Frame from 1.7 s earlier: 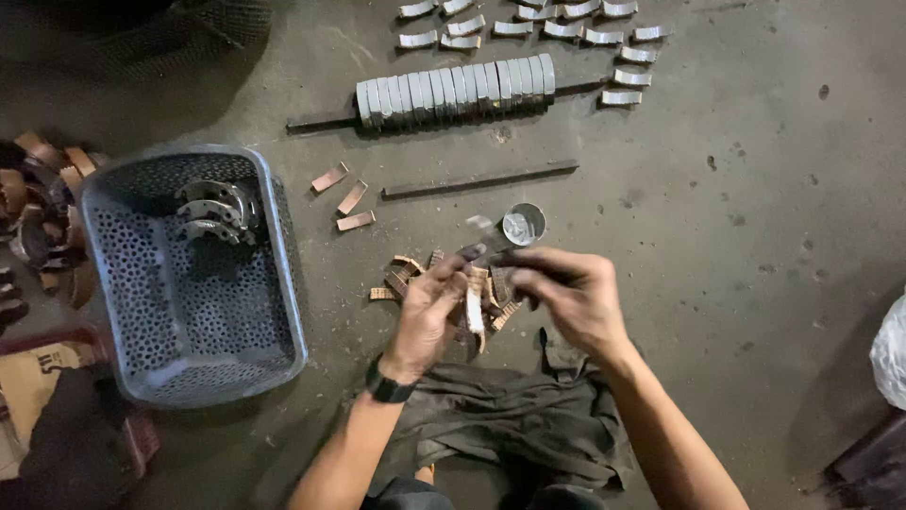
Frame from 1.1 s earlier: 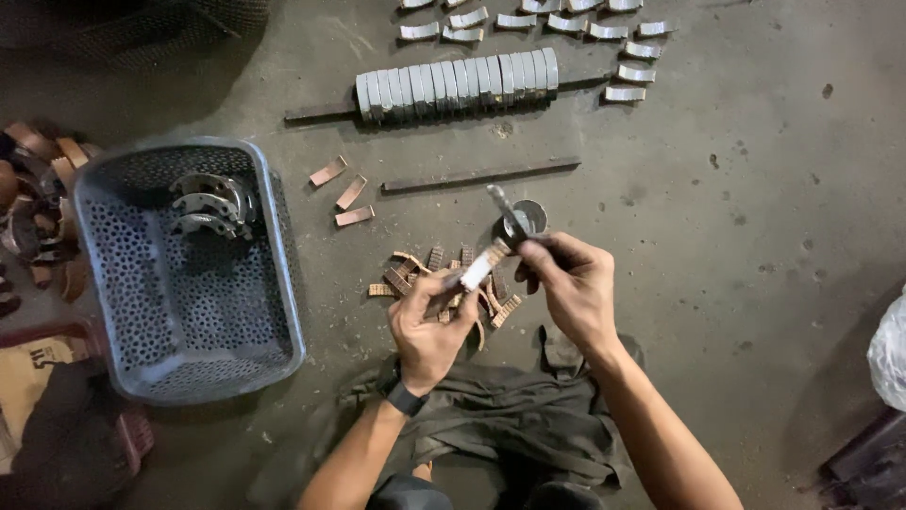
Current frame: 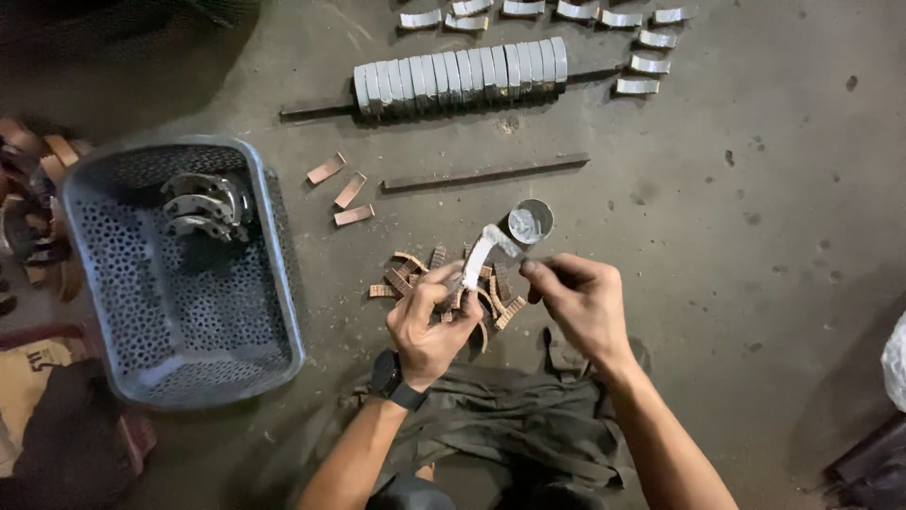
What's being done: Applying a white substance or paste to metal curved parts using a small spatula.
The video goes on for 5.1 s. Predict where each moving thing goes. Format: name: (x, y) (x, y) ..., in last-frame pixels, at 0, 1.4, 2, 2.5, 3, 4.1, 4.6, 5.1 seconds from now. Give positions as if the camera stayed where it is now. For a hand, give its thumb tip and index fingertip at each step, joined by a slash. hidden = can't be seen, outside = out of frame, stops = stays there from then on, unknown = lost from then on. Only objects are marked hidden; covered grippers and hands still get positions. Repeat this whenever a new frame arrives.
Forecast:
small metal spatula: (515, 252) (552, 223) (566, 236) (564, 236) (564, 243) (555, 233) (534, 265) (537, 276)
curved brake lining piece: (480, 256) (371, 22) stops
curved brake lining piece: hidden hidden hidden hidden (394, 259) (479, 232) (514, 239) (515, 274)
left hand: (473, 290)/(448, 294) (533, 255)/(509, 176) (527, 253)/(525, 179) (387, 248)/(381, 227) (389, 267)/(379, 253) (467, 265)/(451, 254) (508, 281)/(488, 278) (503, 307)/(476, 307)
right hand: (531, 267)/(527, 270) (578, 234)/(577, 231) (583, 248)/(578, 252) (576, 248)/(587, 241) (573, 259)/(586, 243) (568, 250)/(557, 259) (553, 281)/(548, 294) (553, 294)/(555, 290)

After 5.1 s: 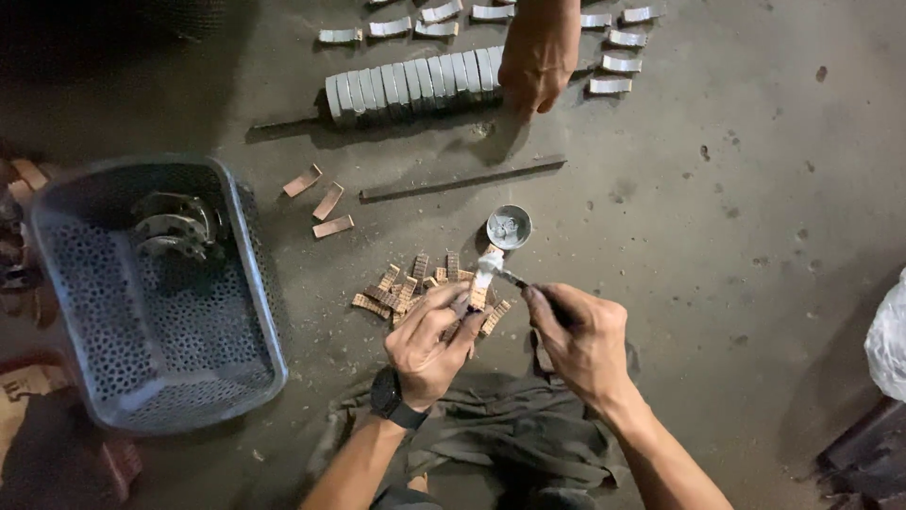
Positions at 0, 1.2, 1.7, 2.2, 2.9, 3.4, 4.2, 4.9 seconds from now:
small metal spatula: (515, 279) (521, 229) (495, 281) (499, 273) (656, 224) (551, 237) (485, 282) (488, 288)
curved brake lining piece: (484, 278) (480, 291) (451, 277) (465, 279) (595, 105) (593, 116) stops
curved brake lining piece: hidden hidden hidden hidden hidden hidden (369, 285) (424, 294)
left hand: (483, 311)/(456, 312) (465, 317)/(453, 295) (453, 310)/(426, 310) (463, 312)/(439, 316) (570, 120)/(565, 116) (409, 237)/(394, 228) (372, 286)/(367, 270) (437, 314)/(410, 316)
right hand: (531, 295)/(534, 292) (540, 256)/(523, 260) (514, 297)/(510, 298) (518, 289)/(517, 282) (659, 246)/(645, 243) (558, 254)/(569, 241) (505, 306)/(498, 306) (507, 307)/(504, 307)

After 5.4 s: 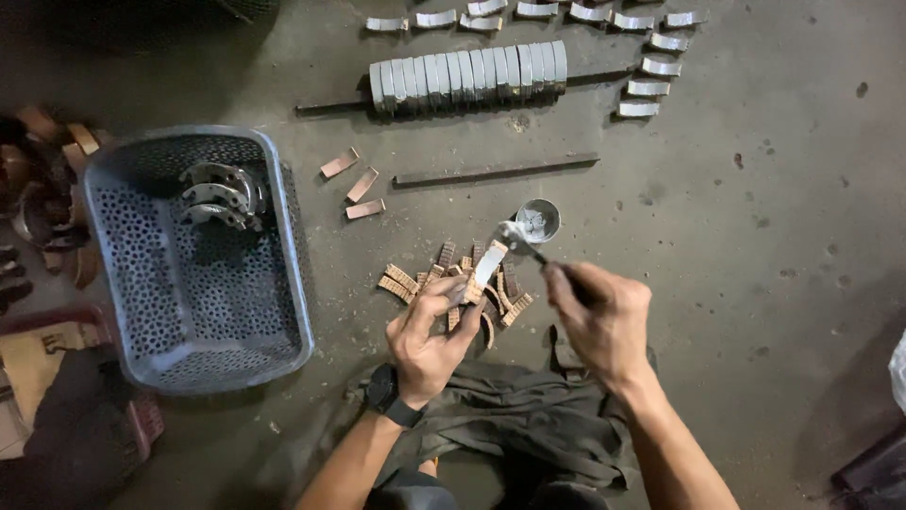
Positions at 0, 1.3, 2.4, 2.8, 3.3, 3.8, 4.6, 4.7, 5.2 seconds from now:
small metal spatula: (528, 248) (499, 287) (666, 231) (691, 227) (558, 242) (528, 253) (507, 270) (496, 292) (550, 240)
curved brake lining piece: (486, 269) (481, 271) (563, 157) (612, 130) (626, 132) stops
curved brake lining piece: hidden hidden hidden hidden (397, 283) (395, 276) (464, 262) (469, 260) (475, 275)
left hand: (477, 303)/(454, 300) (473, 302)/(453, 294) (523, 185)/(516, 172) (578, 137)/(574, 129) (380, 269)/(386, 254) (392, 289)/(381, 276) (459, 295)/(430, 300) (463, 297)/(436, 299) (470, 309)/(445, 296)
right hand: (551, 271)/(548, 269) (513, 302)/(508, 314) (668, 259)/(659, 253) (690, 251)/(684, 244) (564, 260)/(575, 249) (543, 282)/(537, 286) (532, 291)/(527, 289) (515, 307)/(515, 301) (565, 264)/(560, 259)

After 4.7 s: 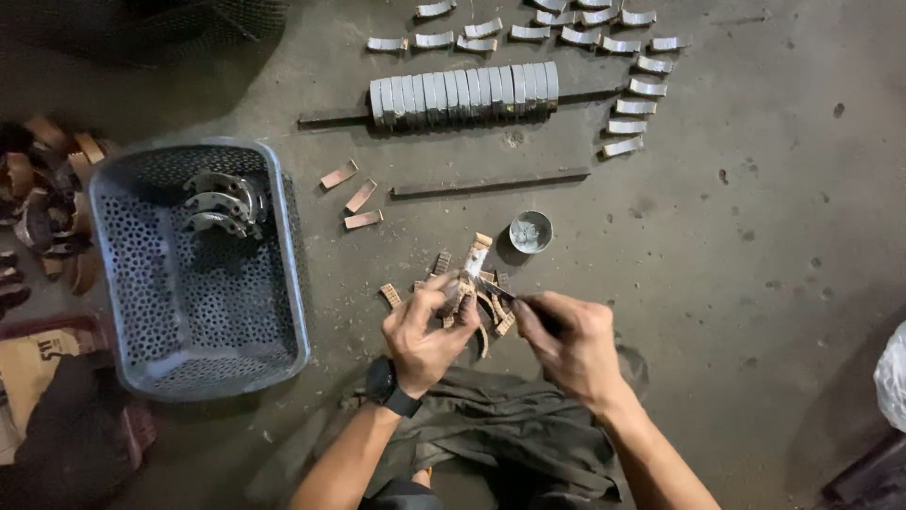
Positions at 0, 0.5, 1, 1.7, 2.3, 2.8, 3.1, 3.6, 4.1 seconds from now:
small metal spatula: (500, 292) (552, 243) (493, 254) (501, 278) (538, 245) (685, 242) (704, 239) (567, 231) (539, 252)
curved brake lining piece: (474, 261) (481, 274) (486, 307) (472, 269) (497, 268) (632, 144) (651, 152) stops
left hand: (468, 297)/(442, 298) (475, 307)/(451, 294) (476, 295)/(491, 273) (469, 296)/(448, 292) (485, 298)/(465, 296) (613, 150)/(607, 142) (601, 155)/(596, 142) (394, 267)/(389, 255) (388, 298)/(378, 284)
right hand: (518, 306)/(519, 300) (566, 266)/(561, 261) (507, 286)/(501, 271) (518, 291)/(511, 297) (556, 269)/(552, 271) (685, 263)/(668, 260) (699, 260)/(685, 257) (576, 252)/(580, 245) (549, 269)/(552, 259)

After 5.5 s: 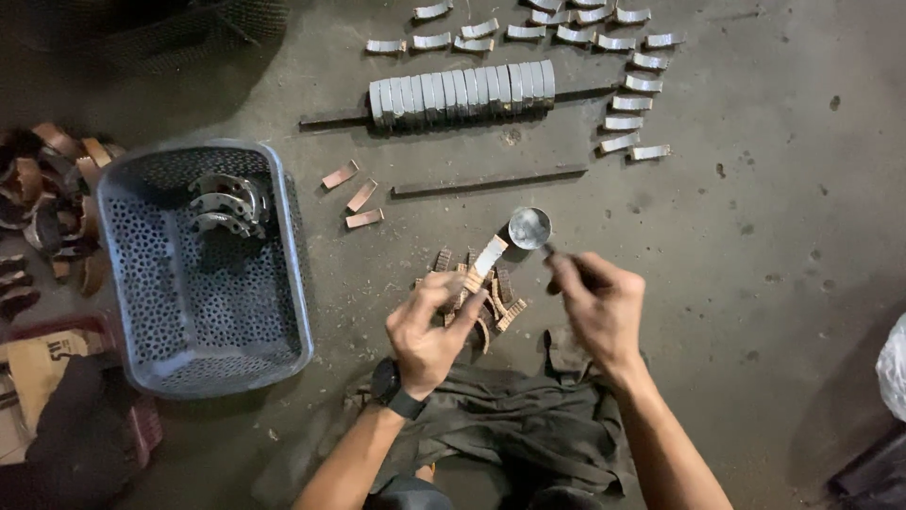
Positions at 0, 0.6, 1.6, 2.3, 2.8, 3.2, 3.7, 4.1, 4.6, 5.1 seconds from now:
small metal spatula: (546, 246) (518, 238) (507, 282) (690, 248) (702, 236) (565, 244) (533, 267) (507, 281) (513, 277) (549, 257)
curved brake lining piece: (484, 264) (503, 289) (486, 270) (630, 145) (665, 123) stops
curved brake lining piece: hidden hidden hidden hidden hidden hidden (418, 277) (461, 262) (480, 264) (491, 275)
left hand: (479, 296)/(457, 291) (488, 303)/(470, 258) (480, 302)/(457, 301) (606, 155)/(598, 143) (607, 136)/(604, 127) (427, 278)/(421, 267) (417, 279)/(410, 262) (457, 294)/(438, 284) (475, 298)/(451, 297) (483, 307)/(462, 298)
right hand: (559, 264)/(552, 264) (525, 272)/(522, 259) (526, 295)/(523, 290) (688, 270)/(676, 264) (700, 255)/(687, 251) (579, 264)/(573, 259) (540, 278)/(548, 261) (525, 298)/(518, 317) (541, 297)/(534, 292) (561, 272)/(552, 279)

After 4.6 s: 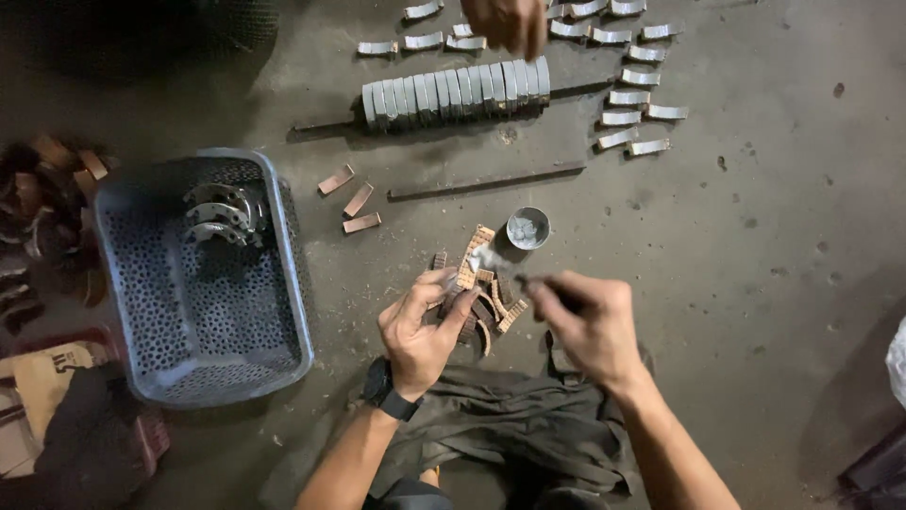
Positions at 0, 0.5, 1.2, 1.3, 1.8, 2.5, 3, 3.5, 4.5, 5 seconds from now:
small metal spatula: (508, 271) (545, 250) (510, 229) (508, 231) (499, 273) (501, 275) (587, 227) (710, 243) (547, 233) (559, 241)
curved brake lining piece: (474, 258) (485, 268) (495, 284) (490, 280) (459, 259) (475, 265) (485, 243) (664, 128) (656, 135) (656, 135)
left hand: (470, 292)/(446, 292) (478, 301)/(457, 292) (485, 314)/(461, 272) (481, 306)/(468, 289) (453, 290)/(437, 282) (469, 297)/(448, 295) (465, 279)/(452, 259) (647, 130)/(641, 129) (526, 268)/(517, 201) (523, 263)/(543, 214)
right hand: (535, 290)/(529, 285) (557, 265)/(549, 273) (519, 263)/(517, 254) (521, 262)/(517, 255) (518, 292)/(520, 271) (516, 288)/(518, 284) (596, 250)/(584, 258) (702, 266)/(682, 266) (563, 241)/(565, 238) (583, 254)/(582, 244)

